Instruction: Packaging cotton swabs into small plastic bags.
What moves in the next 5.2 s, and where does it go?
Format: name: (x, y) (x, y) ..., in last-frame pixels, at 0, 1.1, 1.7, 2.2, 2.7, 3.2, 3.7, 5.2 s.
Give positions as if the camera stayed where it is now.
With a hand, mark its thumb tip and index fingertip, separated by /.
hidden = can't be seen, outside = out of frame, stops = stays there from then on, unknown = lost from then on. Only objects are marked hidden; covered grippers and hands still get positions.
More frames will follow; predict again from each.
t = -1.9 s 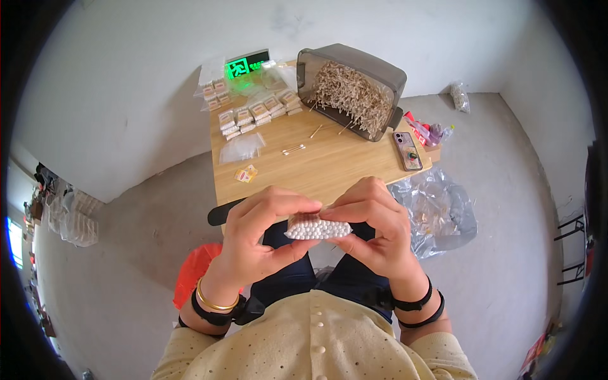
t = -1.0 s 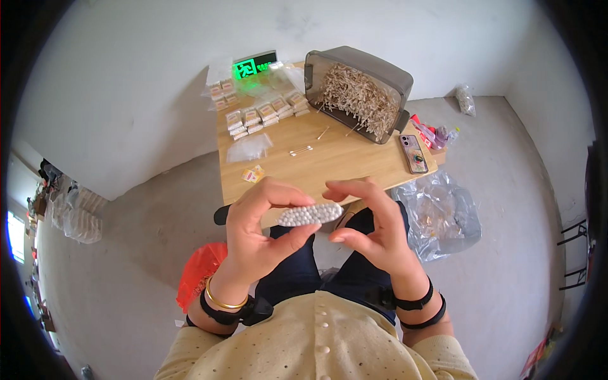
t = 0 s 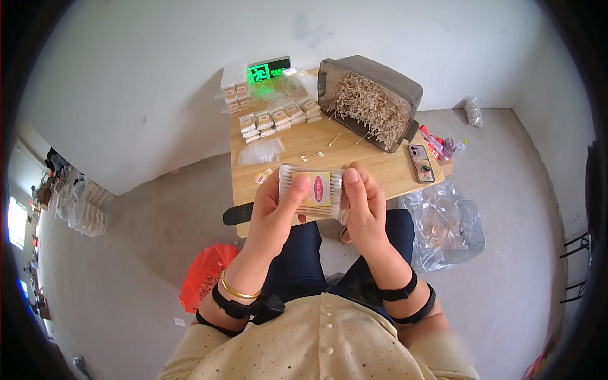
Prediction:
clear zip bag of cotton swabs: (313, 192) (323, 191) (335, 210) (347, 213) (349, 218) (345, 235) (347, 241) (348, 232)
left hand: (302, 178)/(311, 174) (329, 203)/(318, 180) (332, 220)/(336, 198) (331, 224)/(333, 209) (331, 229)/(332, 228) (333, 222)/(340, 209) (329, 223)/(337, 214) (341, 246)/(336, 221)
right hand: (350, 168)/(343, 195) (340, 207)/(342, 202) (338, 227)/(345, 201) (342, 235)/(349, 209) (351, 249)/(360, 242) (355, 262)/(355, 260) (353, 233)/(350, 217) (345, 249)/(356, 216)

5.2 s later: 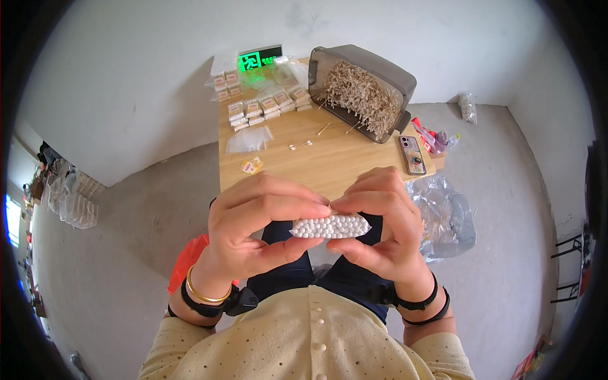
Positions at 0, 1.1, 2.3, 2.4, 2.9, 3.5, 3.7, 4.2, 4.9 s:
clear zip bag of cotton swabs: (330, 223) (327, 217) (388, 264) (400, 272) (403, 296) (377, 334) (363, 338) (331, 335) (301, 280)
left hand: (322, 238)/(317, 211) (321, 241)/(304, 221) (368, 286)/(363, 272) (380, 290)/(376, 272) (378, 313)/(377, 300) (366, 341)/(366, 330) (354, 347)/(348, 336) (319, 333)/(313, 330) (299, 302)/(282, 275)
right hand: (327, 241)/(338, 206) (330, 241)/(343, 213) (384, 285)/(413, 262) (395, 290)/(423, 265) (395, 307)/(429, 286) (376, 333)/(408, 324) unknown

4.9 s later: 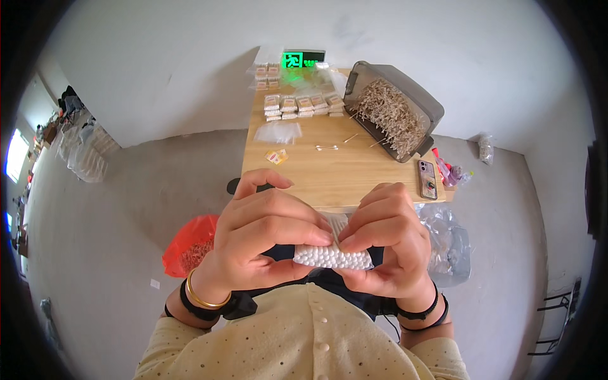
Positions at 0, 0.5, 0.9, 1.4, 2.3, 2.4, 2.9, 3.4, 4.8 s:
clear zip bag of cotton swabs: (333, 247) (345, 219) (357, 209) (365, 208) (361, 214) (359, 216) (354, 220) (358, 222) (351, 209)
left hand: (326, 269)/(317, 239) (346, 243)/(349, 236) (349, 233)/(352, 240) (352, 230)/(358, 240) (351, 238)/(358, 243) (349, 240)/(356, 245) (345, 248)/(347, 256) (351, 247)/(354, 247) (343, 221)/(338, 206)
right hand: (331, 260)/(343, 244) (354, 251)/(362, 243) (370, 244)/(374, 245) (374, 240)/(382, 244) (373, 249)/(377, 248) (372, 250)/(376, 250) (369, 251)/(372, 260) (368, 249)/(373, 260) (354, 226)/(360, 203)

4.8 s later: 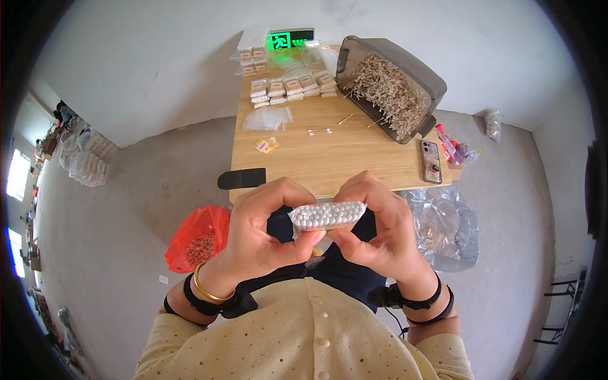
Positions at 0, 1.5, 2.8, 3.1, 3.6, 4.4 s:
clear zip bag of cotton swabs: (327, 218) (336, 227) (351, 221) (357, 216) (366, 223) (358, 179)
left hand: (318, 232)/(310, 216) (340, 248)/(334, 219) (348, 227)/(352, 205) (353, 224)/(352, 202) (359, 225)/(358, 209) (348, 196)/(338, 163)
right hand: (332, 237)/(338, 211) (340, 238)/(346, 211) (358, 231)/(369, 206) (358, 225)/(368, 201) (365, 230)/(377, 210) (388, 177)/(386, 168)

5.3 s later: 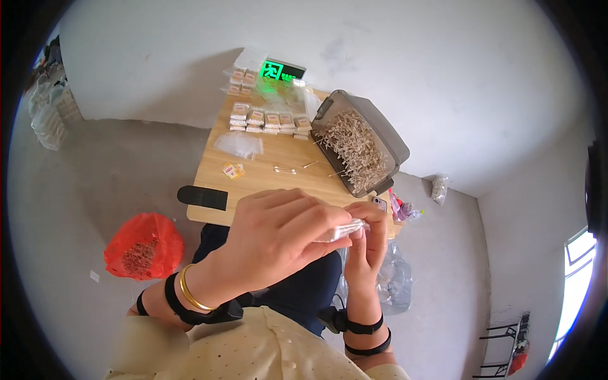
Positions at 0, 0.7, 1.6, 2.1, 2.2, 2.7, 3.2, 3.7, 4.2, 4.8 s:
clear zip bag of cotton swabs: (337, 231) (334, 248) (332, 259) (332, 266) (332, 268) (330, 271) (330, 274) (332, 278) stops
left hand: (342, 242)/(341, 215) (319, 255)/(327, 236) (315, 263)/(324, 258) (313, 278)/(320, 280) (313, 282)/(318, 284) (300, 278)/(315, 284) (317, 280)/(318, 269) (318, 284)/(321, 263) (319, 287)/(322, 264) (321, 294)/(325, 269)
right hand: (353, 225)/(351, 217) (332, 241)/(348, 228) (318, 285)/(332, 262) (318, 300)/(332, 287) (319, 301)/(333, 292) (320, 298)/(334, 298) (321, 296)/(337, 279) (325, 292)/(340, 270) stops

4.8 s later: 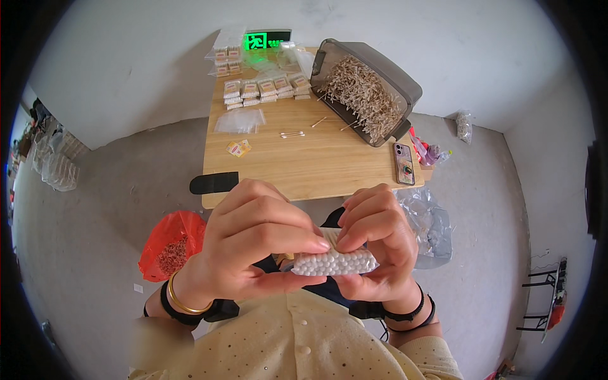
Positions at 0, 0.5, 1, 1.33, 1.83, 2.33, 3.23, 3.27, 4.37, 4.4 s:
clear zip bag of cotton swabs: (333, 256) (326, 260) (329, 252) (327, 255) (322, 254) (324, 260) (321, 269) (321, 270) (328, 260) (329, 260)
left hand: (324, 272)/(317, 244) (320, 282)/(314, 255) (312, 287)/(312, 291) (308, 289)/(316, 302) (308, 282)/(319, 296) (318, 286)/(311, 264) (317, 285)/(310, 264) (318, 285)/(310, 263) (326, 295)/(317, 282) (324, 294)/(317, 284)
right hand: (326, 269)/(337, 242) (321, 275)/(331, 253) (311, 305)/(340, 288) (316, 305)/(342, 292) (327, 294)/(332, 275) (327, 277)/(329, 264) (329, 281)/(328, 266) (329, 281)/(328, 266) (328, 282)/(336, 278) (330, 281)/(337, 279)

